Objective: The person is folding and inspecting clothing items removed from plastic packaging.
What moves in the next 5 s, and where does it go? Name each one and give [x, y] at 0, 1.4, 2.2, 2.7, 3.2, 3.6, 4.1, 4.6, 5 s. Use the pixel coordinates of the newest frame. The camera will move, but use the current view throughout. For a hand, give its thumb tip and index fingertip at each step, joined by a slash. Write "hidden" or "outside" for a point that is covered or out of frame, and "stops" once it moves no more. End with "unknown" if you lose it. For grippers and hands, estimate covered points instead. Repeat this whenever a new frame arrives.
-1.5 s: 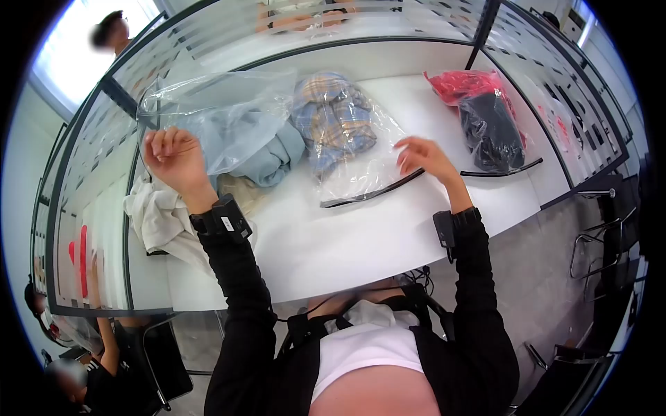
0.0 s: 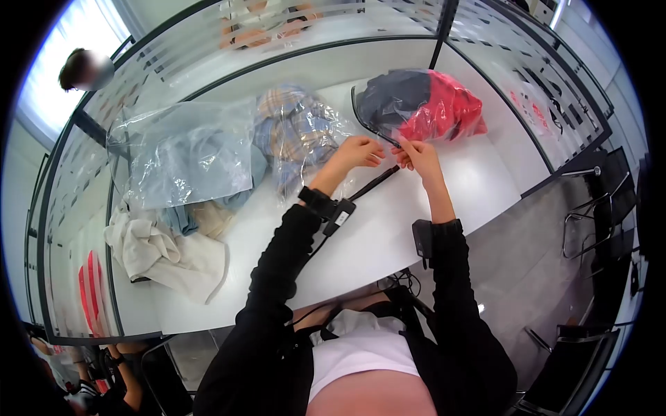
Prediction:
black T-shirt with colorful print: [393, 100] [401, 109] [395, 134] [395, 112] [288, 159] [250, 234] [265, 244] [268, 255] [347, 173]
clear zip bag with red garment: [421, 106] [415, 115] [416, 130] [413, 122] [436, 109] [418, 112] [434, 114] stops
left hand: [378, 142]/[383, 149] [357, 123]/[359, 127] [372, 167]/[367, 168] [372, 148]/[362, 122] [215, 145]/[219, 124] [238, 169]/[238, 150] [274, 163]/[277, 147] [280, 161]/[280, 149] [304, 194]/[306, 159]
right hand: [400, 137]/[395, 153] [448, 170]/[451, 185] [435, 147]/[430, 128] [387, 185]/[378, 133] [409, 123]/[436, 100] [386, 124]/[413, 90] [314, 191]/[308, 189] [286, 261]/[265, 220] [382, 138]/[386, 127]

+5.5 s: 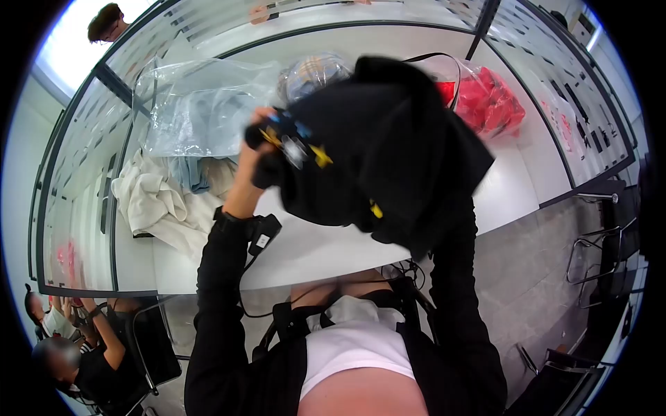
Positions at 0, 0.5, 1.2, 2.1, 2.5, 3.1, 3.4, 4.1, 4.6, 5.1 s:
black T-shirt with colorful print: [375, 151] [357, 137] [335, 147] [287, 149] [277, 159] [295, 162] [303, 172] [280, 140] [250, 166] [313, 194]
left hand: [273, 148]/[273, 116] [290, 159]/[272, 106] [270, 177]/[281, 114] [202, 134]/[203, 117] [196, 133]/[199, 103] [200, 133]/[206, 105] [223, 138]/[218, 127] [128, 79]/[129, 66] [82, 89]/[62, 79] [218, 192]/[216, 172]
right hand: [419, 127]/[417, 111] [420, 113]/[416, 99] [369, 98]/[351, 79] [307, 108]/[320, 111] [314, 73]/[326, 83] [331, 63]/[323, 56] [297, 86]/[305, 65] outside [440, 36]/outside [408, 131]/[397, 109]

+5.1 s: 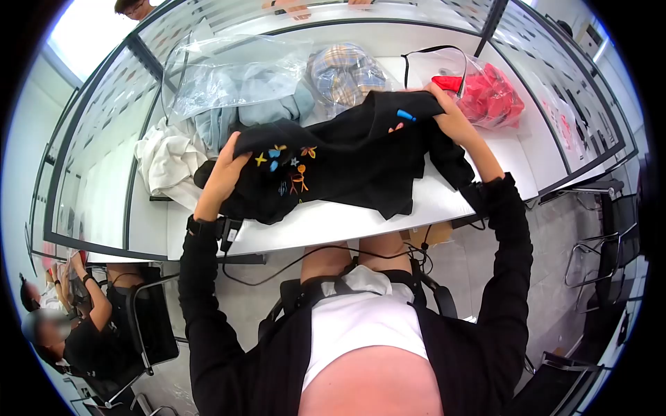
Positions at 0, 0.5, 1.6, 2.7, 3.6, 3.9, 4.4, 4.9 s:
black T-shirt with colorful print: [338, 156] [339, 157] [310, 291] [348, 114] [347, 134] stops
left hand: [249, 151]/[249, 133] [252, 172]/[245, 152] unknown
right hand: [422, 108]/[413, 89] [420, 133]/[411, 112] unknown

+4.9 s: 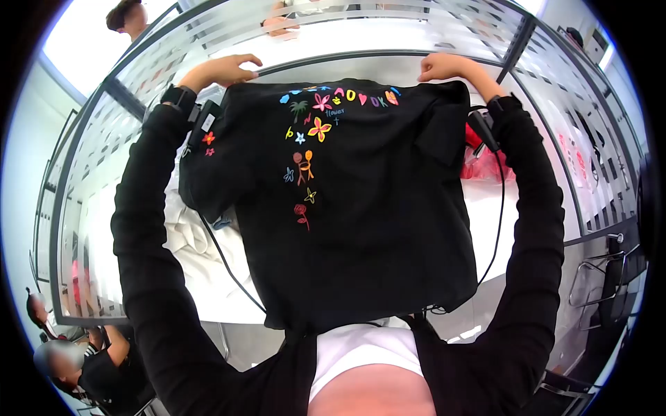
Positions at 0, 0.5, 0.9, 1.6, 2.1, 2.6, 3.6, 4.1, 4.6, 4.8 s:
black T-shirt with colorful print: [349, 198] [352, 184] [355, 195] [348, 210] [349, 205] [347, 209] [355, 194] stops
left hand: [256, 77]/[258, 67] [256, 80]/[273, 64] [246, 104]/[255, 89] [195, 168]/[198, 171] [183, 165]/[187, 162] [215, 113]/[206, 90] [251, 93]/[250, 92] [255, 72]/[253, 76] [258, 91]/[247, 81] [241, 66]/[241, 53]
right hand: [419, 81]/[427, 78] [430, 70]/[410, 67] [447, 126]/[429, 107] [449, 76]/[435, 72] [423, 79]/[406, 67] [455, 99]/[451, 92] [437, 95]/[431, 91] [434, 80]/[440, 79] [440, 85]/[437, 73] [454, 63]/[450, 48]

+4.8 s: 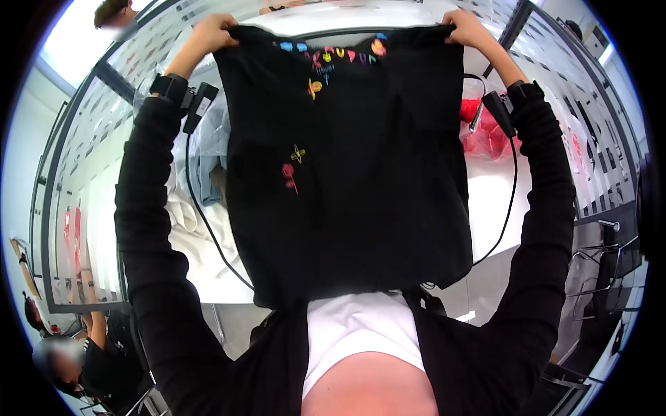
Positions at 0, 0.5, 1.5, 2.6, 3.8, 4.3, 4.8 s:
black T-shirt with colorful print: [349, 166] [328, 169] [352, 217] [342, 212] [335, 198] [326, 224] [394, 217]
left hand: [232, 42]/[232, 29] [150, 7]/[146, 5] [234, 285]/[244, 278] [238, 204]/[257, 188] [200, 158]/[218, 155] [163, 178]/[177, 179] [419, 111]/[415, 104]
right hand: [448, 39]/[445, 25] outside [483, 225]/[477, 217] [352, 290]/[328, 268] [267, 293]/[262, 280] [259, 334]/[254, 332] [440, 266]/[451, 261]

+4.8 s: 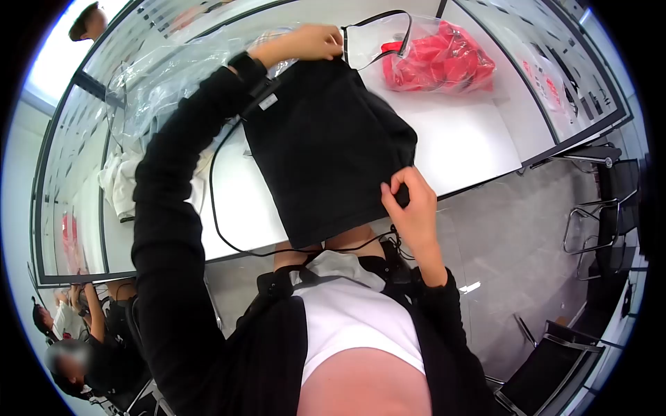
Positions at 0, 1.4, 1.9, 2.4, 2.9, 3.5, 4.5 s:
black T-shirt with colorful print: [328, 151] [306, 142] [305, 142] [307, 140] [309, 146] [308, 144] [314, 144]
left hand: [340, 50]/[338, 46] [241, 144]/[236, 126] [286, 171]/[293, 133] [270, 135]/[277, 121] [266, 156]/[275, 130] [297, 184]/[303, 138] [281, 194]/[302, 150]
right hand: [381, 192]/[391, 185] [365, 95]/[368, 71] [340, 149]/[330, 117] [319, 89]/[314, 69] [335, 132]/[320, 112] [339, 161]/[322, 126] [390, 164]/[395, 160]

